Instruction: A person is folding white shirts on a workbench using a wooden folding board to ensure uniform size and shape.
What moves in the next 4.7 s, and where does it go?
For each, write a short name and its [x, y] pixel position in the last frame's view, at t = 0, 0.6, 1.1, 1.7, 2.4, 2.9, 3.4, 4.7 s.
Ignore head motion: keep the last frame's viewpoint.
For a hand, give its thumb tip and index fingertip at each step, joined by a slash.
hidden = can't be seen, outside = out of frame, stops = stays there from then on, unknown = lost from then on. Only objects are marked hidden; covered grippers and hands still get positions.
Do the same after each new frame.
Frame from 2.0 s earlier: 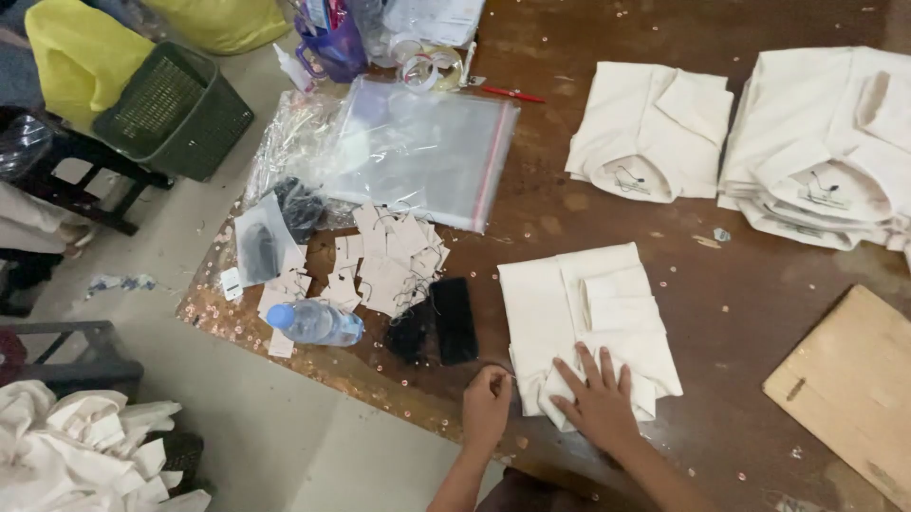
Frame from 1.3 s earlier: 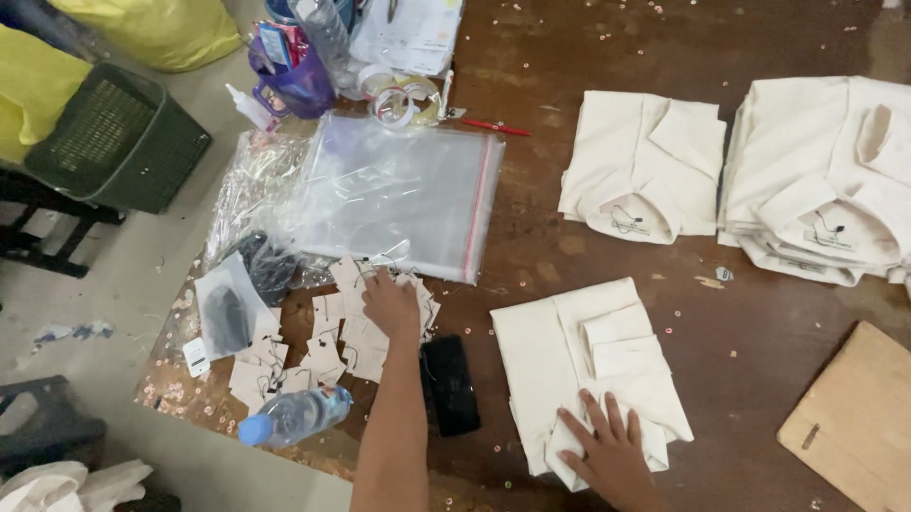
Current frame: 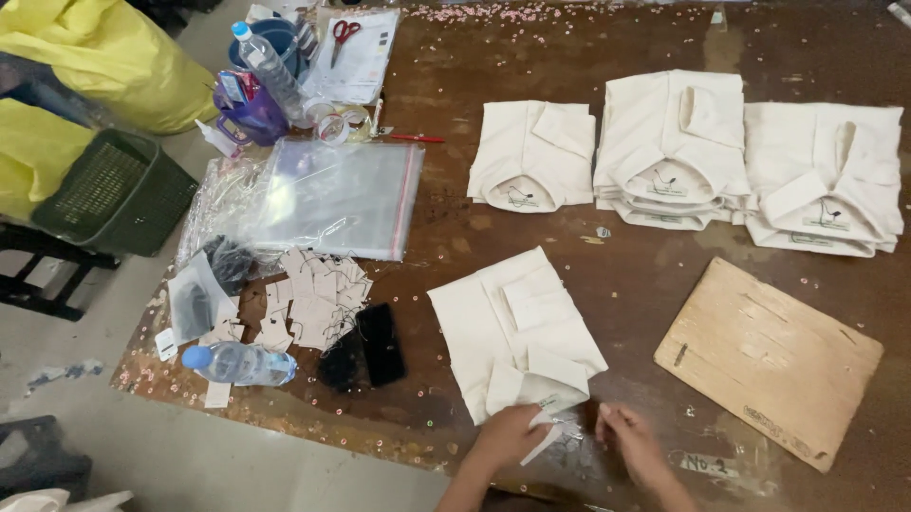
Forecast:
paper hang tag with black string: [541, 442] [554, 414] [563, 427] hidden hidden hidden [576, 454] [577, 456]
left hand: [550, 425]/[532, 432] [544, 411]/[542, 407] [564, 419]/[566, 418] [533, 388]/[537, 396] [539, 399]/[534, 373] [561, 428]/[575, 403] stops
right hand: [603, 409]/[598, 429] [563, 420]/[562, 412] [561, 419]/[564, 425] [572, 444]/[574, 445] [599, 437]/[595, 434] [591, 439]/[589, 435] [568, 422]/[569, 418] [569, 416]/[562, 418]

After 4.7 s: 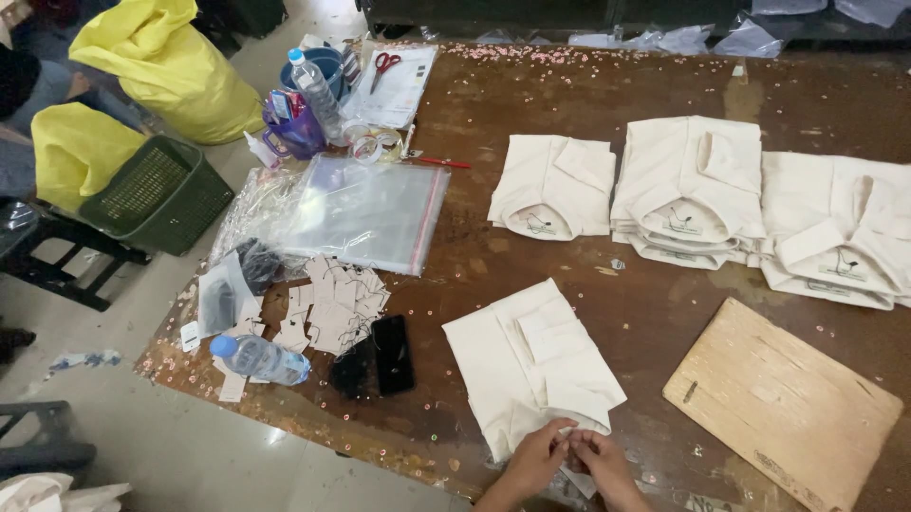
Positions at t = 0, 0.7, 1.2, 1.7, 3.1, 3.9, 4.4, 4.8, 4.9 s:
folded white shirt: [532, 367] [534, 366] [535, 367] [535, 368] [535, 359] [547, 345] [566, 396] [568, 405] [586, 392]
left hand: [566, 443]/[577, 426] [563, 442]/[575, 421] [570, 436]/[570, 416] [571, 439]/[579, 427] [537, 462]/[534, 427] [524, 450]/[523, 411] [525, 430]/[496, 420] [548, 440]/[529, 421] [565, 425]/[542, 406]
right hand: [573, 441]/[566, 442] [574, 439]/[567, 440] [573, 439]/[567, 441] [576, 450]/[588, 448] [584, 429]/[583, 410] [573, 455]/[581, 411] [624, 408]/[641, 401] [628, 407]/[632, 397] [651, 386]/[657, 368]

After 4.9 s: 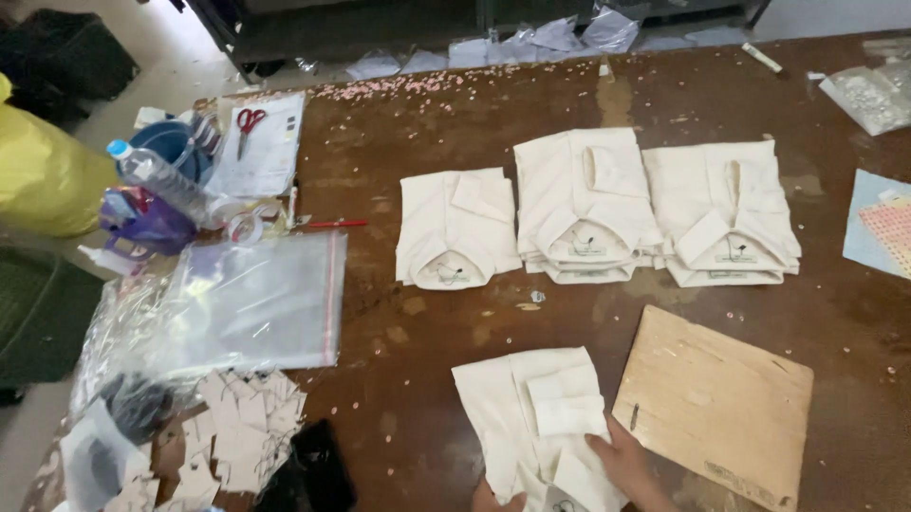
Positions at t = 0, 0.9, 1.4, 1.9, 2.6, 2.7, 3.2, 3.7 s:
folded white shirt: [538, 432] [456, 228] stops
left hand: [522, 492]/[496, 471] [542, 348]/[531, 318] unknown
right hand: [592, 436]/[594, 410] [634, 319]/[645, 294] [577, 505]/[569, 467] outside outside outside outside outside

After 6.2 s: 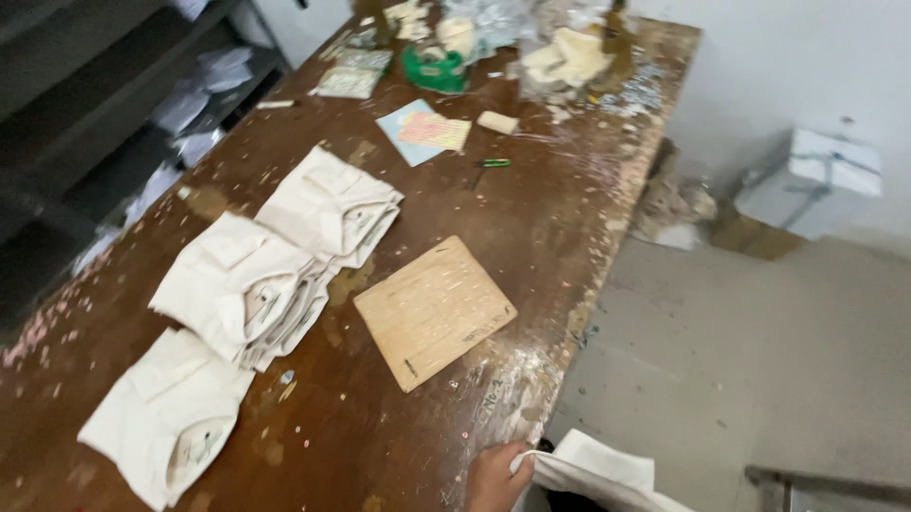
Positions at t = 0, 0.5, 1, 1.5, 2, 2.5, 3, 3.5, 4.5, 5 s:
white long-sleeved shirt: [605, 479] [630, 336] [445, 382] [430, 431] [414, 443] [409, 444] [385, 460] [384, 458] [383, 475] [383, 474]
left hand: [530, 459]/[531, 454] [528, 436]/[521, 448] unknown
right hand: [733, 472]/[727, 489] [643, 215]/[643, 210] [271, 441]/[259, 440] outside/[357, 507] [420, 411]/[414, 371] [418, 414]/[411, 373] [284, 388]/[296, 381] outside outside outside

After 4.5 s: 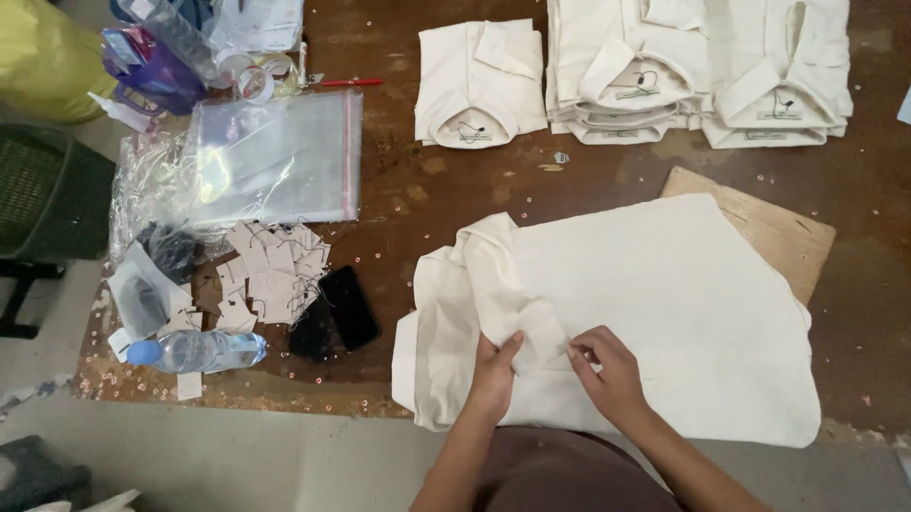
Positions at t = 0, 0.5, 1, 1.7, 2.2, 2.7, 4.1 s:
white long-sleeved shirt: [609, 321] [609, 320] [607, 317] [608, 320] [616, 319] [629, 328] [649, 328]
left hand: [520, 332]/[506, 304] [536, 332]/[522, 307] [532, 329]/[516, 302] [520, 332]/[509, 308] [558, 334]/[540, 309] [605, 341]/[584, 320] [685, 389]/[673, 366]
right hand: [572, 350]/[569, 348] [559, 326]/[558, 326] [546, 333]/[555, 324] [761, 328]/[770, 321] [860, 373]/[862, 366] outside [902, 429]/[879, 428]

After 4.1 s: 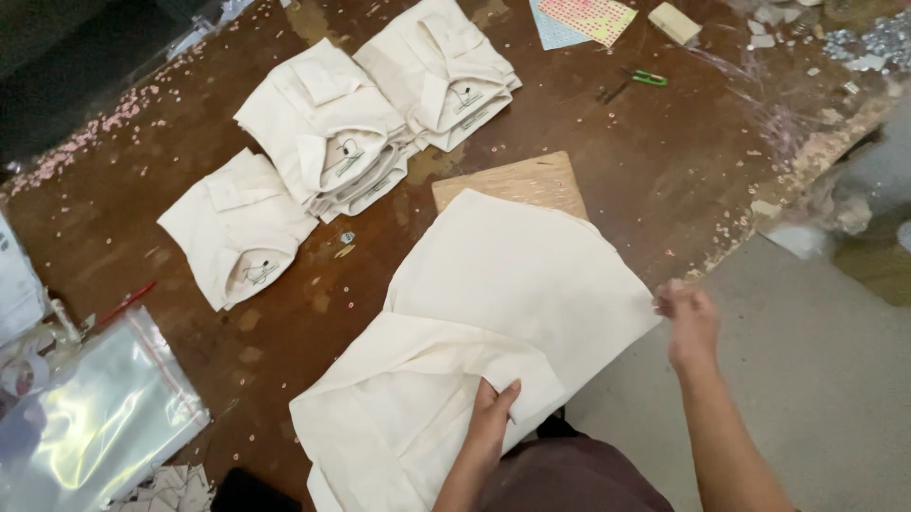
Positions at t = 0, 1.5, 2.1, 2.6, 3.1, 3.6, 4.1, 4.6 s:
white long-sleeved shirt: [477, 341] [422, 387] [417, 395] [422, 389] [437, 366] [433, 361] [396, 353] [420, 356]
left hand: [518, 380]/[510, 359] [349, 459]/[361, 445] [353, 457]/[368, 441] [290, 497]/[307, 475] [396, 427]/[389, 411] [376, 399]/[362, 381] [356, 388]/[346, 372] [370, 429]/[360, 413]
right hand: [674, 284]/[665, 292] [379, 413]/[373, 411] outside/[394, 509] [348, 482]/[362, 472] [389, 380]/[387, 365] [382, 348]/[388, 350] [331, 307]/[333, 309] [390, 381]/[396, 387]

